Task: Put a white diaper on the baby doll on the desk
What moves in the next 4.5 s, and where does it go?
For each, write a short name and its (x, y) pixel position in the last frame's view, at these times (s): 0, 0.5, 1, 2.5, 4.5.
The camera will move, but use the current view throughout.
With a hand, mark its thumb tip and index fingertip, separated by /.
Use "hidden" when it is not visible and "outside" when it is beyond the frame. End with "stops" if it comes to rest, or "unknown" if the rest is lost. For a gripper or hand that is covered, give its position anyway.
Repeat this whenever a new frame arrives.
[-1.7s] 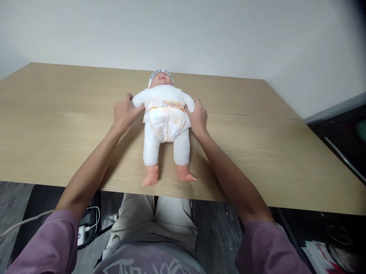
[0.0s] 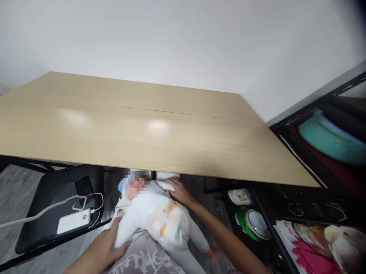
baby doll in white outfit: (156, 214) (157, 205) (155, 205) (150, 205) (149, 209)
white diaper with orange print: (170, 224) (168, 214) (167, 214) (166, 223) (176, 187)
left hand: (127, 243)/(128, 222) (129, 241)/(134, 219) (113, 243)/(122, 223) (152, 250)/(154, 247) (177, 231)/(185, 217)
right hand: (166, 190)/(162, 183) (163, 183)/(158, 175) (169, 195)/(165, 194) (157, 203)/(161, 205) (181, 202)/(181, 204)

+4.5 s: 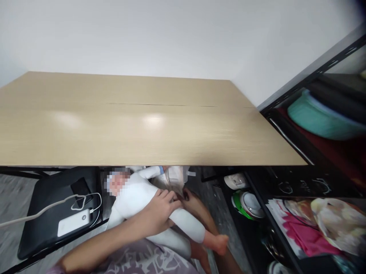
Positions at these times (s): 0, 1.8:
right hand: (178, 193)/(179, 195) (155, 166)/(152, 160)

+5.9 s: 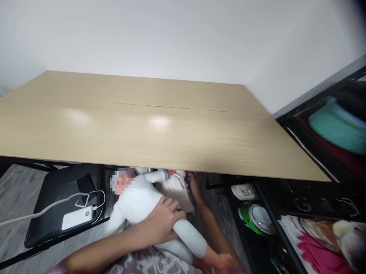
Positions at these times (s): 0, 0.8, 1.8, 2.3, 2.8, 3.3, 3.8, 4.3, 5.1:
baby doll in white outfit: (148, 207) (146, 209) (167, 221) (174, 185) (164, 163) (161, 159) (161, 147) (160, 125) (160, 109)
left hand: (183, 235)/(184, 220) (179, 242)/(180, 226) (160, 255)/(178, 270) (142, 160)/(142, 142) (140, 146)/(142, 136) (138, 146)/(135, 139) (140, 138)/(135, 133) (142, 120)/(137, 117) (146, 106)/(140, 104)

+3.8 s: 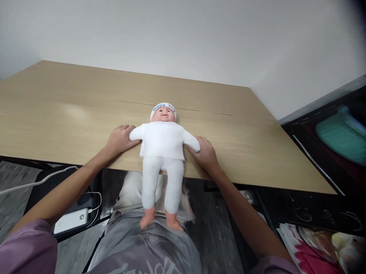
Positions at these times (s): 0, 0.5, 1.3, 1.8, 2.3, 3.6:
baby doll in white outfit: (163, 150) (162, 125) (163, 108) stops
left hand: (141, 139)/(135, 133) (144, 120)/(138, 116) (149, 104)/(142, 102) (141, 107)/(136, 101) (128, 107)/(127, 103) (133, 110)/(130, 101)
right hand: (186, 145)/(190, 141) (182, 125)/(187, 122) (179, 109)/(184, 109) (184, 114)/(189, 108) (193, 116)/(194, 112) (190, 115)/(191, 110)

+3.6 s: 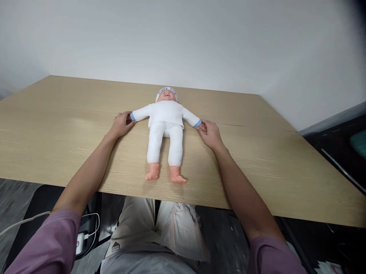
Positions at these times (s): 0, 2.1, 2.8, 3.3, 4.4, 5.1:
white diaper with orange print: (183, 230) (185, 239) (167, 240) (166, 245) (165, 202) (165, 193)
right hand: (197, 128)/(198, 121) (191, 231)/(187, 225) (178, 255)/(182, 252) (172, 227)/(177, 204) (161, 205)/(160, 185) (159, 200)/(160, 179)

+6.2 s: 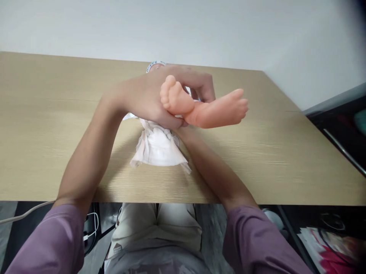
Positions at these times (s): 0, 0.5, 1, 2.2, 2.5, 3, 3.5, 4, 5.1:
baby doll in white outfit: (169, 99) (167, 94) (164, 107) (161, 105) stops
white diaper with orange print: hidden (160, 148) (161, 149) (160, 144) (160, 140) (162, 111) (160, 118) (157, 119) (162, 126)
left hand: (181, 124)/(204, 112) (181, 133)/(197, 120) (146, 158)/(156, 142) (145, 166)/(153, 150) (146, 152)/(150, 150) (155, 89)/(146, 101) (153, 92)/(145, 102) (152, 94)/(148, 108) (179, 103)/(174, 101)

